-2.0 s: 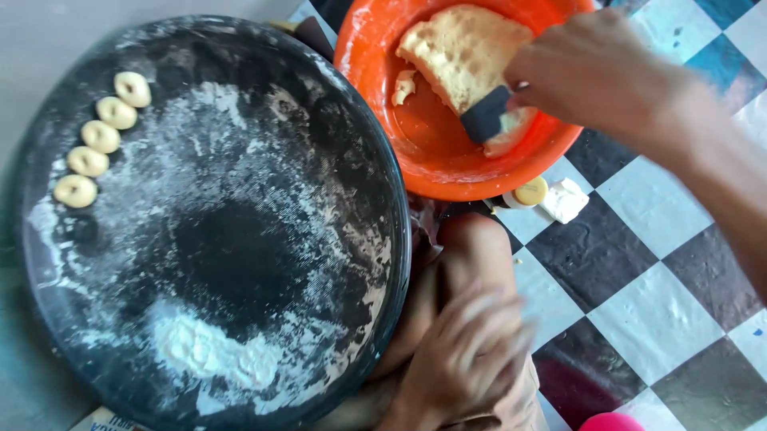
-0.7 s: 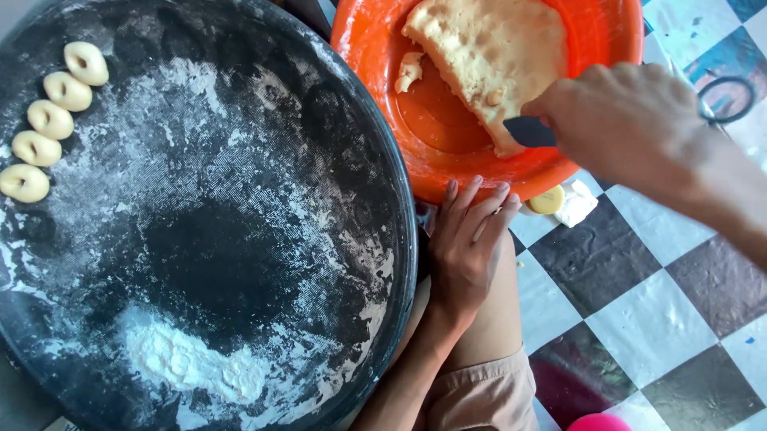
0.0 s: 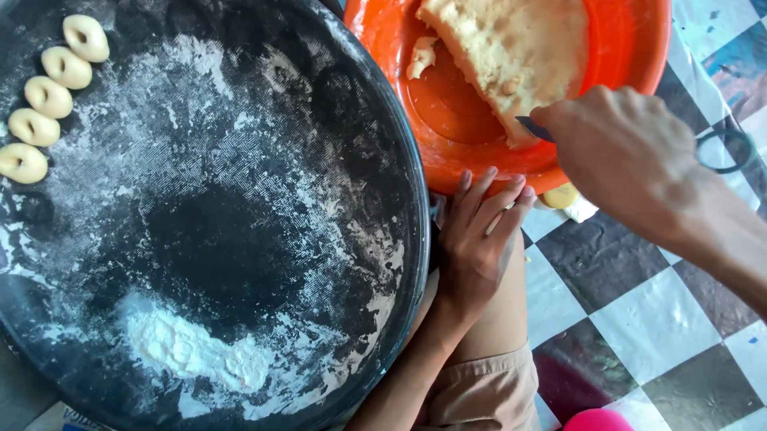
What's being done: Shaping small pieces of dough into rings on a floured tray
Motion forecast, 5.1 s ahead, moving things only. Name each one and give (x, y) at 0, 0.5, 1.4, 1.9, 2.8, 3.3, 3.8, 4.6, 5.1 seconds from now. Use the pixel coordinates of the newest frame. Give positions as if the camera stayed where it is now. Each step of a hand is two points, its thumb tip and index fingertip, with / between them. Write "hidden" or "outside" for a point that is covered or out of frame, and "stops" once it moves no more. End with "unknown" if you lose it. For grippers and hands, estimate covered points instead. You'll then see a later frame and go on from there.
dark blue spatula: (538, 128) (518, 129) (462, 131) (475, 52) (417, 58) (426, 79) (562, 135) (526, 106) (483, 135)
small piece of dough: hidden (509, 141) (434, 141) (442, 60) (420, 75) (396, 82) (508, 129) (321, 409) outside
left hand: (517, 209)/(531, 193) (524, 208)/(533, 193) (513, 210)/(531, 190) (515, 211)/(530, 193) (521, 206)/(534, 195) (526, 213)/(533, 191) (555, 271)/(536, 244) (298, 418)/(327, 399) outside/(235, 429)
right hand: (580, 124)/(541, 116) (535, 118)/(550, 144) (469, 121)/(455, 120) (478, 47)/(479, 48) (445, 48)/(434, 52) (417, 67)/(409, 64) (557, 126)/(568, 146) (546, 105)/(547, 90) (480, 111)/(497, 84)

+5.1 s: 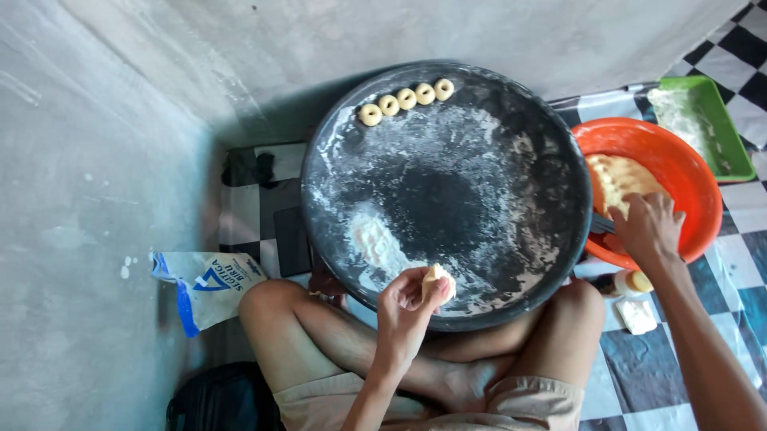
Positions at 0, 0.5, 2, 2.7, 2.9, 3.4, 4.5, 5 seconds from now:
dark blue spatula: (603, 224) (626, 225) stops
small piece of dough: (439, 284) (428, 306) (422, 307) (429, 294) (416, 294) (425, 306) hidden hidden
left hand: (444, 282)/(439, 277) (424, 315)/(418, 285) (417, 315)/(412, 298) (419, 307)/(424, 292) (420, 315)/(413, 292) (416, 318)/(425, 299) (355, 261)/(322, 244) (324, 233)/(294, 211)
right hand: (609, 209)/(620, 203) (432, 331)/(424, 290) (429, 316)/(436, 306) (439, 314)/(446, 302) (430, 316)/(429, 301) (433, 317)/(422, 295) (443, 231)/(426, 219) (393, 223)/(402, 184)

